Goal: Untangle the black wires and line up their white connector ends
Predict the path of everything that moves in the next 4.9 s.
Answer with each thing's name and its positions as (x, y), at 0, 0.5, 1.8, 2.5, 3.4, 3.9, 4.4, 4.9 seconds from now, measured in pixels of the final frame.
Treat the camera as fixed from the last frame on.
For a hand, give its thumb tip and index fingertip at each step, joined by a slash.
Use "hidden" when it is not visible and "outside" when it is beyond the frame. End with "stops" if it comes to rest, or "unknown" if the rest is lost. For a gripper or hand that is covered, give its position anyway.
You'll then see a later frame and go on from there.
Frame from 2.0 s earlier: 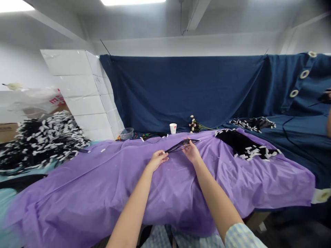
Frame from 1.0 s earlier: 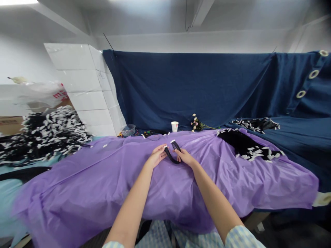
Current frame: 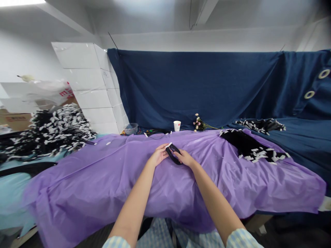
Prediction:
black wire bundle with white connectors: (174, 154) (174, 154) (171, 151) (172, 151) (168, 148) (169, 148) (170, 148) (170, 154)
left hand: (167, 146)/(169, 144) (166, 145)/(169, 145) (162, 143)/(165, 143) (163, 143)/(165, 144) (159, 143)/(161, 142) (159, 143)/(161, 142) (161, 143)/(163, 142) (167, 146)/(169, 146)
right hand: (174, 152)/(173, 154) (173, 152)/(172, 153) (178, 146)/(176, 147) (180, 145)/(179, 146) (175, 149)/(177, 152) (176, 149)/(177, 152) (176, 149)/(178, 147) (170, 150)/(171, 149)

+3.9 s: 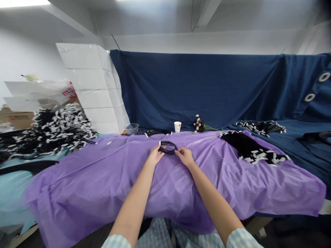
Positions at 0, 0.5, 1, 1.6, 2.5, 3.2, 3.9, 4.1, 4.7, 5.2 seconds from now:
left hand: (159, 143)/(161, 142) (161, 143)/(163, 142) (167, 146)/(169, 147) (169, 147)/(170, 148) (169, 148)/(171, 148) (168, 147)/(170, 148) (165, 145)/(167, 145) (165, 145)/(167, 145) (161, 143)/(163, 142) (160, 142)/(162, 142)
right hand: (176, 149)/(177, 153) (176, 149)/(178, 147) (170, 151)/(171, 149) (170, 151)/(172, 150) (172, 151)/(173, 151) (170, 151)/(173, 149) (171, 151)/(175, 153) (170, 152)/(175, 153) (172, 153)/(176, 155) (169, 155)/(173, 152)

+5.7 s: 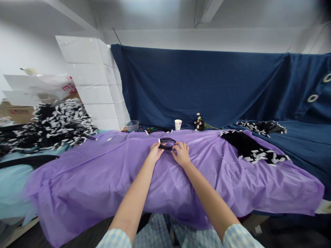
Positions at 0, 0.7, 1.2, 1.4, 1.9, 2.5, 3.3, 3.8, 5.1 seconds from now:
black wire bundle with white connectors: (168, 145) (169, 145) (169, 146) (171, 146) (172, 146) (175, 148) (173, 149) (172, 149) (172, 145)
left hand: (160, 140)/(162, 139) (160, 140)/(162, 140) (161, 140)/(163, 140) (163, 140)/(165, 140) (164, 141)/(166, 140) (167, 143)/(169, 142) (167, 143)/(169, 143) (167, 143)/(169, 143) (163, 140)/(165, 139)
right hand: (172, 150)/(173, 149) (174, 148)/(175, 147) (173, 148)/(175, 146) (175, 146)/(178, 145) (178, 144)/(179, 143) (183, 141)/(182, 142) (177, 145)/(178, 146) (173, 148)/(173, 143) (174, 148)/(174, 149)

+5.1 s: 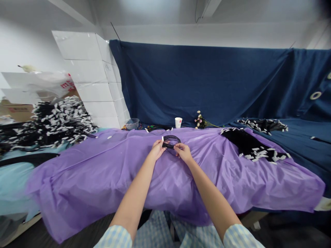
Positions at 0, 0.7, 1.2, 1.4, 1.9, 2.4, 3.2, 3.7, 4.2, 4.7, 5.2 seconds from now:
right hand: (174, 145)/(174, 147) (177, 142)/(175, 143) (177, 143)/(175, 144) (177, 143)/(175, 143) (176, 143)/(176, 142) (173, 147)/(175, 145) (178, 141)/(176, 144) (178, 141)/(177, 144) (177, 142)/(175, 145) (177, 142)/(175, 144) (180, 144)/(181, 145)

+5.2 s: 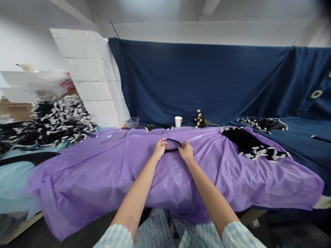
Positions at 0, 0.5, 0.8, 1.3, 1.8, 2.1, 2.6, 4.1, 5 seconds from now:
black wire bundle with white connectors: (174, 145) (175, 146) (176, 144) (179, 143) (181, 143) (180, 146) (178, 147) stops
left hand: (166, 140)/(167, 139) (165, 138)/(167, 139) (157, 135)/(159, 135) (167, 140)/(155, 131) (176, 155)/(158, 133) (175, 157)/(167, 134) (175, 153)/(178, 147) (161, 136)/(164, 138) (165, 139)/(168, 143)
right hand: (180, 143)/(181, 144) (180, 143)/(181, 143) (183, 141)/(184, 141) (187, 139)/(189, 139) (189, 139)/(190, 139) (185, 138)/(186, 137) (180, 143)/(179, 136) (174, 146)/(175, 142) (179, 143)/(181, 141)

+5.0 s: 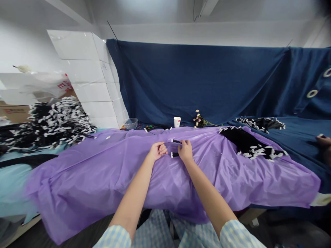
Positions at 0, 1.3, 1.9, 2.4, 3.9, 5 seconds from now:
black wire bundle with white connectors: (176, 148) (177, 149) (176, 149) (174, 149) (175, 143) (170, 140)
left hand: (164, 139)/(167, 144) (172, 154)/(170, 159) (167, 143)/(169, 147) (161, 137)/(164, 141) (167, 141)/(169, 144) (157, 136)/(160, 138)
right hand: (178, 144)/(180, 141) (177, 142)/(178, 141) (178, 143)/(179, 141) (176, 143)/(178, 142) (172, 145)/(170, 145) (176, 145)/(179, 145)

